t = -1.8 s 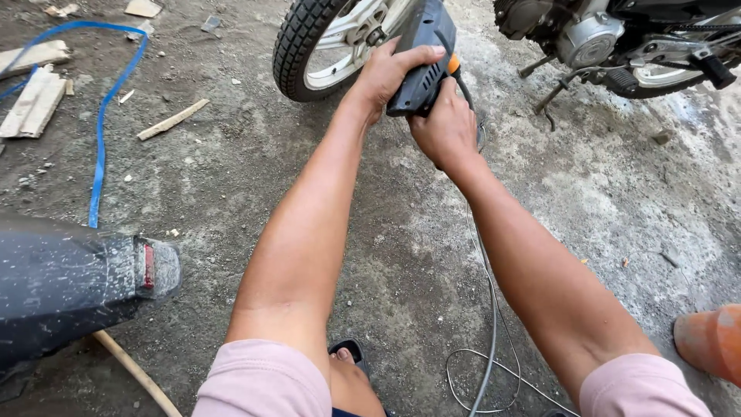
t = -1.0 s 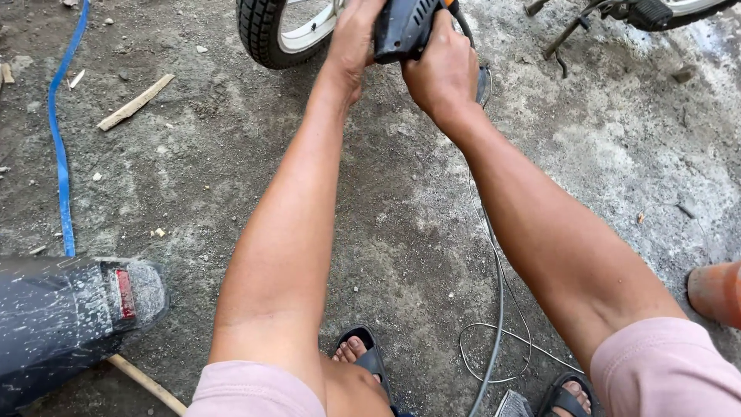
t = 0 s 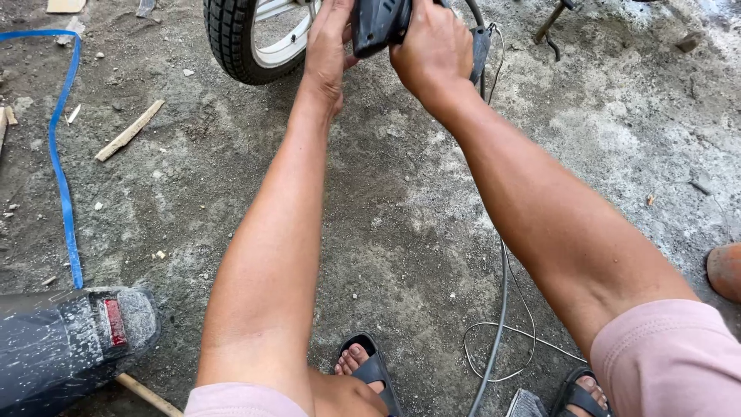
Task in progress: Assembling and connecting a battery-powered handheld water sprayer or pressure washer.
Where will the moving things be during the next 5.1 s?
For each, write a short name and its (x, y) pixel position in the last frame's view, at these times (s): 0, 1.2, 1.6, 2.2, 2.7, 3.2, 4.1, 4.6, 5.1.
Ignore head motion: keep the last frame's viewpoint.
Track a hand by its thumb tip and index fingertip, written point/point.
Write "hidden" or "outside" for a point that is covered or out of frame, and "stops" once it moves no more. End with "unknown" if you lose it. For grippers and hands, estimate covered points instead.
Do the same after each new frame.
black handheld pressure washer gun: (384, 21) (444, 63) (444, 59) (449, 61) (454, 57) (450, 58) (443, 67) (453, 77) (528, 72)
left hand: outside (435, 61)/(412, 52) (431, 55)/(397, 39) (439, 53)/(407, 38) (436, 41)/(407, 26) (437, 39)/(407, 26) (435, 45)/(401, 35) (445, 52)/(405, 46) (563, 35)/(507, 54)
right hand: (402, 33)/(416, 11) (457, 109)/(467, 88) (462, 101)/(469, 81) (467, 103)/(474, 88) (472, 94)/(482, 75) (468, 96)/(479, 76) (468, 101)/(472, 85) (479, 115)/(480, 101) (518, 115)/(549, 86)

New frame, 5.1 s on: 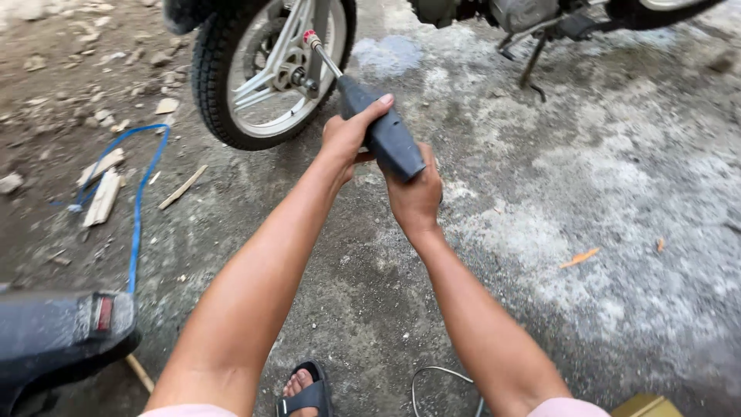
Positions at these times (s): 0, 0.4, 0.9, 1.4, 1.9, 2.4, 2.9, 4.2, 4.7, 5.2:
black handheld pressure washer gun: (382, 130) (416, 113) (369, 132) (362, 140) (368, 128) (370, 128) (370, 131) (348, 24) (409, 13) (407, 22)
gray water hose with orange connector: (463, 365) (463, 365) (317, 301) (302, 300) (309, 291) (311, 291) (311, 292) (375, 143) (408, 142) (398, 125)
thin white power cable with red clips: (440, 370) (378, 319) (328, 299) (310, 311) (320, 312) (321, 324) (328, 325) (403, 272) (420, 161) (425, 150)
left hand: (387, 101)/(377, 116) (414, 96)/(376, 98) (330, 161)/(310, 159) (325, 148)/(321, 140) (328, 155)/(324, 139) (331, 160)/(327, 142) (331, 159)/(325, 143) (291, 79)/(304, 65) (348, 84)/(353, 75) (370, 41)/(358, 39)
right hand: (383, 165)/(405, 139) (395, 144)/(399, 153) (356, 156)/(356, 160) (350, 160)/(353, 169) (358, 152)/(361, 158) (362, 153)/(364, 156) (363, 151)/(367, 157) (338, 53)/(342, 62) (404, 39)/(412, 43) (416, 40)/(422, 42)

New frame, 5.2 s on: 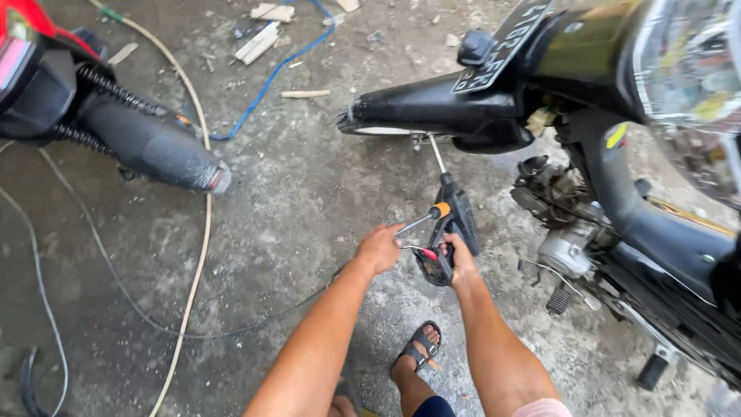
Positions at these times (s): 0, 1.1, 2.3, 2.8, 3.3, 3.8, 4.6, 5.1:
black handheld pressure washer gun: (456, 218) (485, 194) (483, 176) (482, 176) (490, 186) (490, 190) (489, 197) (487, 197)
gray water hose with orange connector: (405, 229) (348, 282) (397, 282) (403, 280) (453, 232) (453, 233) (446, 232) (441, 234)
thin white power cable with red clips: (409, 247) (330, 299) (349, 321) (354, 329) (366, 344) (369, 346) (376, 351) (374, 358)
left hand: (397, 242)/(402, 223) (426, 250)/(429, 229) (437, 235)/(437, 227) (442, 233)/(441, 226) (449, 239)/(449, 232) (449, 242)/(448, 235) (442, 241)/(440, 234) (439, 242)/(438, 235)
right hand: (444, 234)/(446, 238) (478, 218)/(480, 222) (472, 198)/(472, 199) (474, 196)/(474, 196) (482, 205)/(481, 205) (484, 210)/(484, 211) (480, 215)/(481, 216) (476, 215)/(475, 216)

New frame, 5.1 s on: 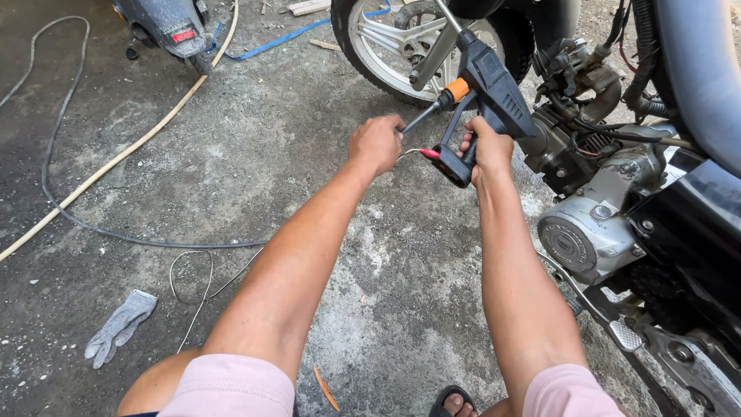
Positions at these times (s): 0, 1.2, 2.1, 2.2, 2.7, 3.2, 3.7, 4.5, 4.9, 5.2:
black handheld pressure washer gun: (491, 88) (398, 86) (376, 79) (373, 79) (377, 85) (380, 93) (383, 104) stops
gray water hose with orange connector: (408, 127) (354, 92) (344, 89) (342, 90) (335, 96) (339, 106) (344, 117) stops
thin white power cable with red clips: (229, 281) (272, 199) (268, 194) (269, 195) (271, 197) (279, 199) stops
left hand: (400, 135)/(403, 131) (348, 100)/(348, 93) (341, 95)/(340, 91) (337, 97)/(336, 92) (332, 101)/(331, 95) (333, 112)/(331, 108) (337, 125)/(336, 118) stops
right hand: (468, 122)/(468, 128) (382, 112)/(379, 120) (357, 106)/(332, 98) (355, 107)/(335, 103) (357, 108)/(333, 105) (364, 121)/(360, 131) (366, 131)/(362, 140) (364, 131)/(356, 140) (364, 132)/(354, 137) (360, 132)/(349, 134)

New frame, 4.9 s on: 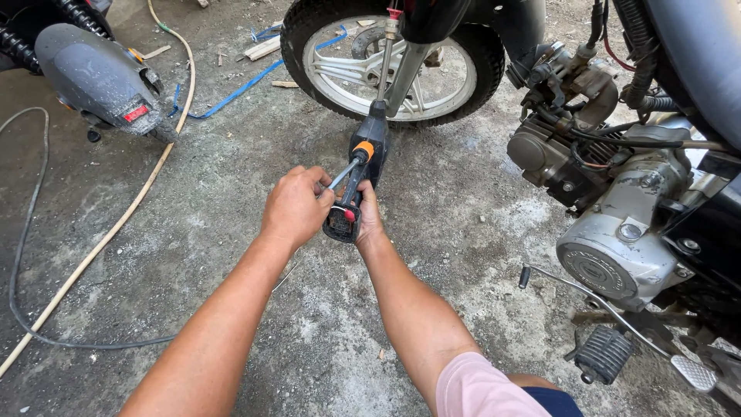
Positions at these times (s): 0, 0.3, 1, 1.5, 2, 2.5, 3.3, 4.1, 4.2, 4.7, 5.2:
black handheld pressure washer gun: (369, 148) (366, 148) (367, 148) (366, 146) (366, 147) (366, 148) (369, 154) (490, 184) (492, 178) (512, 152) (484, 165)
gray water hose with orange connector: (332, 185) (330, 184) (331, 185) (328, 182) (327, 185) (324, 183) (316, 186) (395, 212) (399, 211) (420, 200) (389, 235)
thin white power cable with red clips: (286, 278) (284, 279) (280, 284) (281, 288) (289, 282) (285, 285) (287, 294) (217, 354) (213, 355) (218, 347) (215, 355)
left hand: (329, 195)/(325, 185) (327, 195)/(324, 185) (328, 195)/(325, 184) (325, 194)/(322, 184) (324, 194)/(320, 186) (320, 193)/(317, 188) (311, 194)/(310, 189) (391, 205)/(389, 208) (394, 200)/(393, 202) (416, 175)/(419, 176) (404, 177)/(406, 177)
right hand: (357, 179)/(347, 187) (353, 182)/(341, 187) (353, 181)/(340, 186) (356, 178)/(352, 190) (360, 179)/(361, 190) (362, 179)/(362, 187) (360, 182)/(362, 185) (463, 201)/(464, 205) (469, 194)/(468, 199) (481, 176)/(478, 184) (460, 186)/(459, 193)

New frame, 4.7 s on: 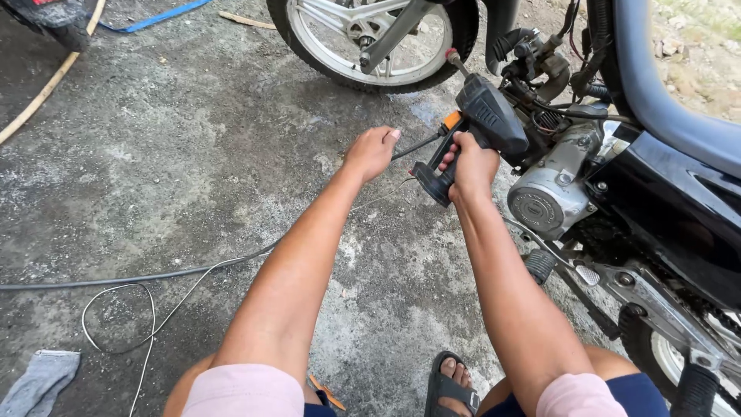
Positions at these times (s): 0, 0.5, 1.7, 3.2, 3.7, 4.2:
black handheld pressure washer gun: (486, 116) (461, 126) (423, 97) hidden hidden hidden
gray water hose with orange connector: (396, 155) (370, 183) (354, 166) (335, 174) hidden hidden
thin white power cable with red clips: (191, 290) (185, 298) (170, 307) hidden hidden hidden
left hand: (397, 131)/(395, 134) (387, 131)/(383, 133) (368, 109)/(364, 118) (373, 135)/(373, 146) (348, 156)/(337, 159) (373, 190)/(371, 196)
right hand: (458, 134)/(455, 141) (439, 142)/(437, 148) (402, 123)/(404, 140) unknown

